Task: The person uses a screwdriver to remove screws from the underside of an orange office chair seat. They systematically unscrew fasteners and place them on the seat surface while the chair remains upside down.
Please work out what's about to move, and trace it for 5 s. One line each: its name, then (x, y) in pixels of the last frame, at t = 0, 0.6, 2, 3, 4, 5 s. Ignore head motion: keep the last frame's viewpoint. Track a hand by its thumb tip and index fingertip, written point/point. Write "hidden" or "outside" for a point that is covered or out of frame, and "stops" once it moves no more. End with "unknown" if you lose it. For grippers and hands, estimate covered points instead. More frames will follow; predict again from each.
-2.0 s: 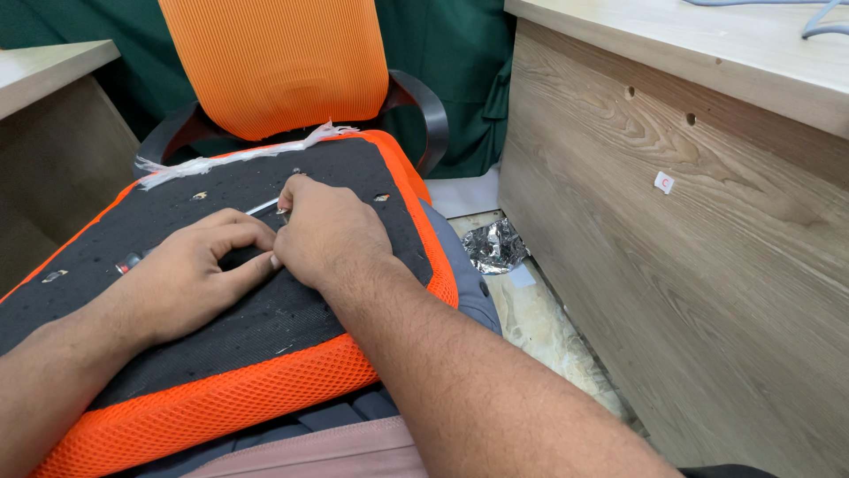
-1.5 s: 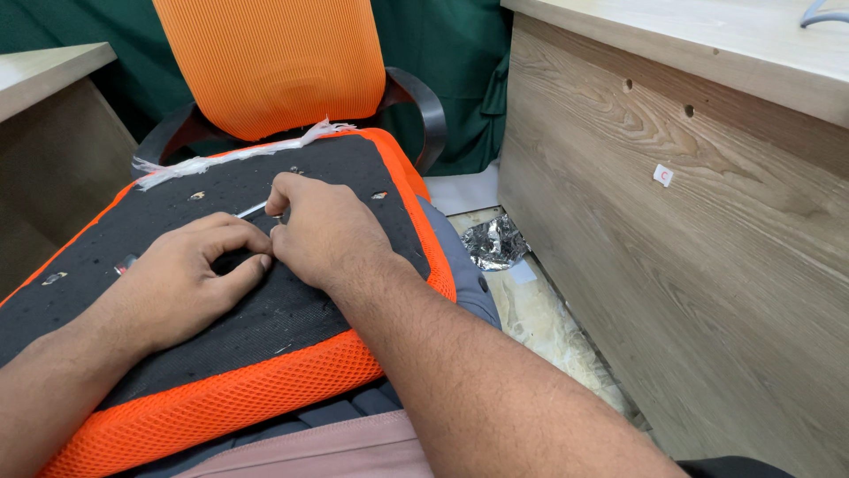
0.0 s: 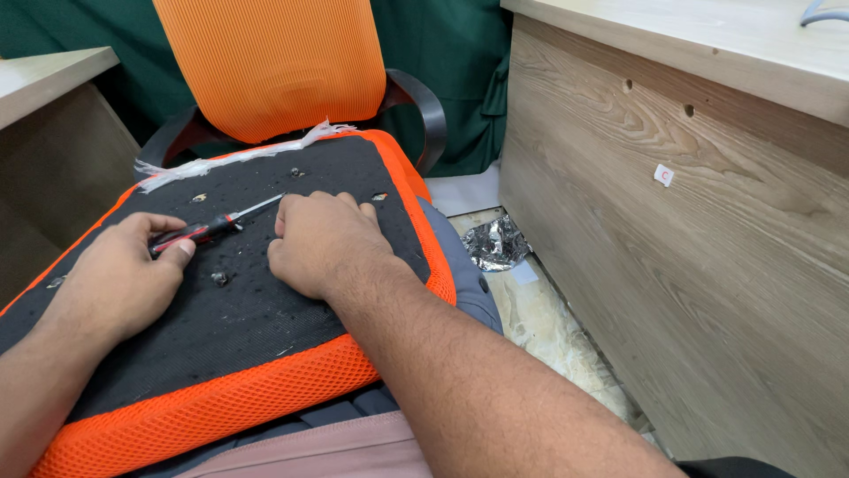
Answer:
red and black screwdriver: (210, 228) (261, 136) (309, 119) (263, 136) (221, 133) (225, 130)
left hand: (190, 244)/(172, 229) (243, 219)/(213, 175) (315, 261)/(314, 233) (272, 262)/(270, 261) (267, 259)/(255, 261) (262, 258)/(256, 242)
right hand: (283, 252)/(286, 239) (297, 190)/(313, 184) (306, 178)/(326, 149) (270, 196)/(279, 181) (250, 200)/(247, 195) (250, 211)/(251, 210)

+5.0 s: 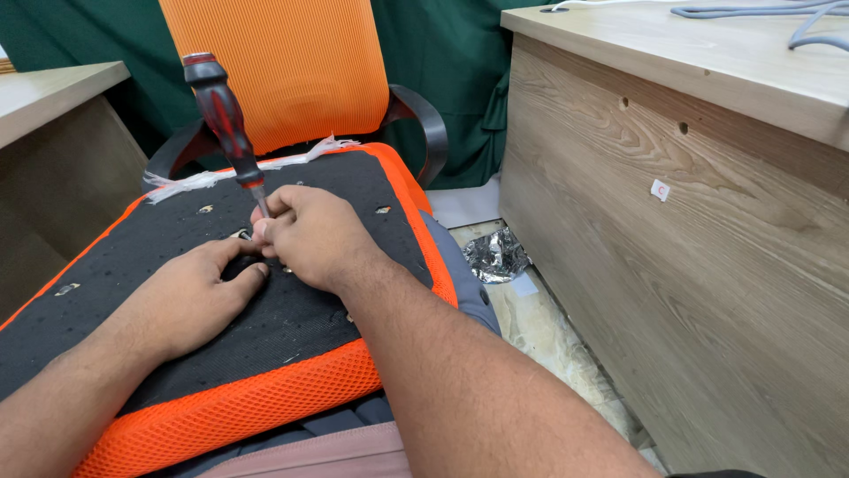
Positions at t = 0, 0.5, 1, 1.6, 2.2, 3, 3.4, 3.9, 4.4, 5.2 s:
red and black screwdriver: (240, 150) (233, 151) (249, 150) (246, 149) (248, 149) (240, 149) (250, 149) (250, 148) (259, 150) (263, 143)
left hand: (268, 270)/(263, 255) (267, 272)/(266, 258) (268, 273)/(262, 265) (270, 275)/(268, 261) (276, 278)/(280, 264) (280, 275)/(283, 265) (281, 274)/(287, 261) (284, 275)/(285, 270) (281, 278)/(281, 275) (273, 274)/(270, 272)
right hand: (259, 225)/(259, 224) (262, 226)/(264, 219) (263, 229)/(260, 229) (266, 227)/(272, 222) (264, 222)/(264, 218) (262, 223)/(276, 220) (270, 207)/(265, 211) (266, 204)/(261, 211) (265, 211)/(258, 211) (271, 231)/(282, 224)

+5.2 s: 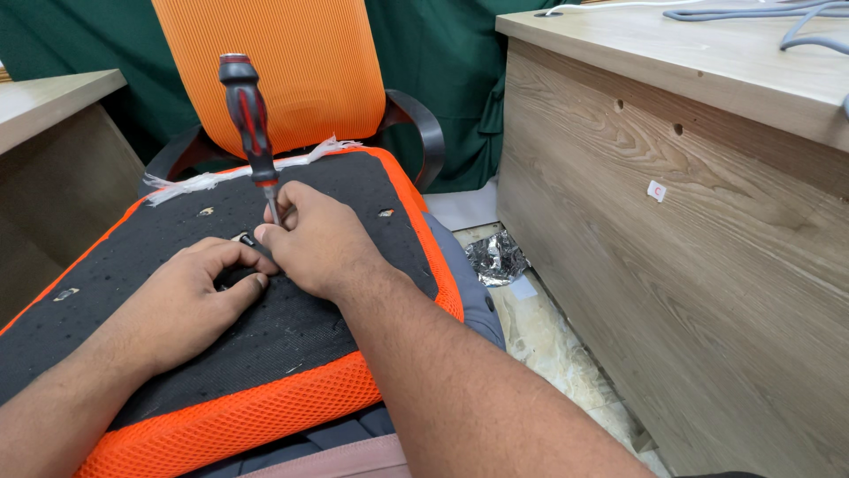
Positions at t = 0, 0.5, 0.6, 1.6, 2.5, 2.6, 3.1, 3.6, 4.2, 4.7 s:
red and black screwdriver: (257, 149) (258, 152) (253, 154) (245, 145) (196, 162) (177, 168) (165, 173) (149, 172) (155, 178) (180, 176)
orange chair seat with black underside: (249, 299) (249, 299) (249, 299) (274, 283) (319, 281) stops
left hand: (268, 280)/(266, 278) (247, 287)/(250, 258) (241, 285)/(243, 250) (164, 284)/(159, 273) (186, 289)/(185, 285) (192, 295)/(189, 281) (199, 300)/(187, 306) (204, 296)/(207, 294) (204, 293)/(208, 295) (224, 293)/(203, 306)
right hand: (267, 236)/(277, 230) (264, 233)/(268, 219) (264, 231)/(271, 223) (279, 218)/(278, 215) (183, 246)/(196, 231) (179, 255)/(189, 240) (175, 240)/(187, 234) (180, 243)/(192, 233) (129, 216)/(183, 188) (168, 223)/(203, 185)

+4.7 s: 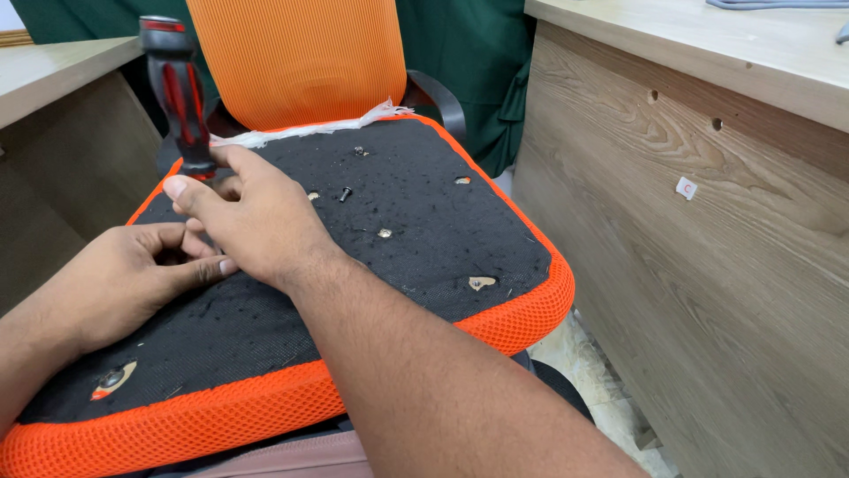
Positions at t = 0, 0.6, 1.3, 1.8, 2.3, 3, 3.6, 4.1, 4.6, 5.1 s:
red and black screwdriver: (190, 135) (174, 135) (149, 138) (166, 131) (178, 132) (165, 130) (218, 112) (218, 118) (219, 201) (196, 230)
left hand: (231, 262)/(208, 276) (221, 258)/(221, 260) (209, 264)/(211, 262) (197, 257)/(201, 252) (209, 271)/(203, 261) (222, 268)/(208, 260) (227, 269)/(213, 262) (225, 265)/(228, 260) (206, 267)/(212, 261) (186, 260)/(187, 231)
right hand: (176, 184)/(213, 148) (185, 221)/(192, 200) (186, 221)/(176, 214) (190, 226)/(185, 218) (183, 232)/(188, 226) (190, 228)/(191, 218) (217, 199)/(209, 189) (251, 200)/(247, 187) (269, 229)/(273, 206) (226, 236)/(214, 224)

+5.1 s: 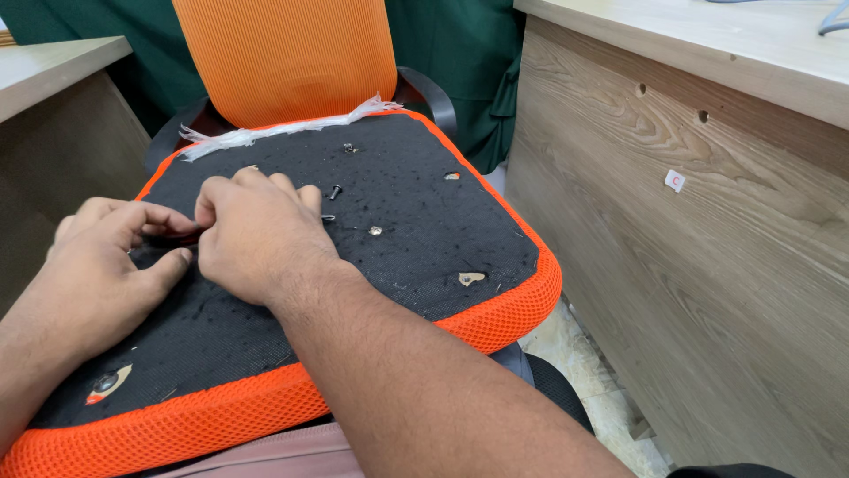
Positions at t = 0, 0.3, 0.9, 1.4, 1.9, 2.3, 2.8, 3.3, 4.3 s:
red and black screwdriver: (186, 232) (325, 152) stops
left hand: (178, 263)/(179, 234) (173, 261)/(193, 242) (175, 261)/(193, 243) (176, 258)/(194, 242) (178, 259)/(193, 243) (178, 259)/(194, 245) (179, 261)/(195, 244) (173, 262)/(191, 251) (167, 261)/(180, 251)
right hand: (216, 237)/(205, 226) (191, 287)/(212, 269) (211, 274)/(210, 268) (198, 273)/(215, 259) (202, 272)/(217, 258) (201, 273)/(219, 259) (202, 271)/(211, 244) (205, 278)/(208, 272) (197, 271)/(182, 271)

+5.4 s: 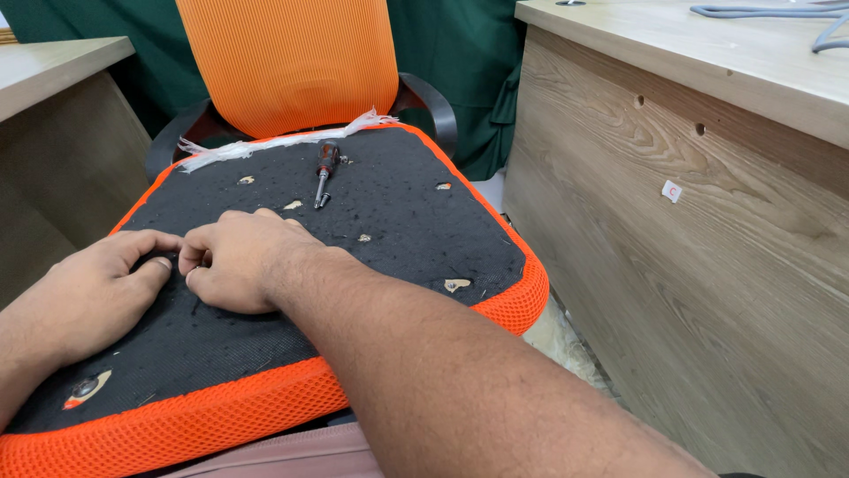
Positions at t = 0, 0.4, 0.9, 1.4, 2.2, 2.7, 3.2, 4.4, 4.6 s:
small black screw: hidden hidden (197, 269) hidden hidden hidden (198, 272) (244, 216) hidden
left hand: (165, 264)/(178, 257) (166, 266)/(178, 255) (169, 265)/(179, 255) (167, 266)/(182, 258) (168, 266)/(181, 259) (165, 267)/(179, 255) (162, 268)/(178, 259) (177, 264)/(189, 253) (188, 277)/(182, 272)
right hand: (203, 282)/(196, 278) (190, 285)/(195, 260) (208, 275)/(183, 262) (198, 276)/(184, 269) (196, 283)/(204, 269) (209, 267)/(183, 257) (207, 268)/(180, 269) (232, 229)/(235, 216) (220, 244)/(228, 231)

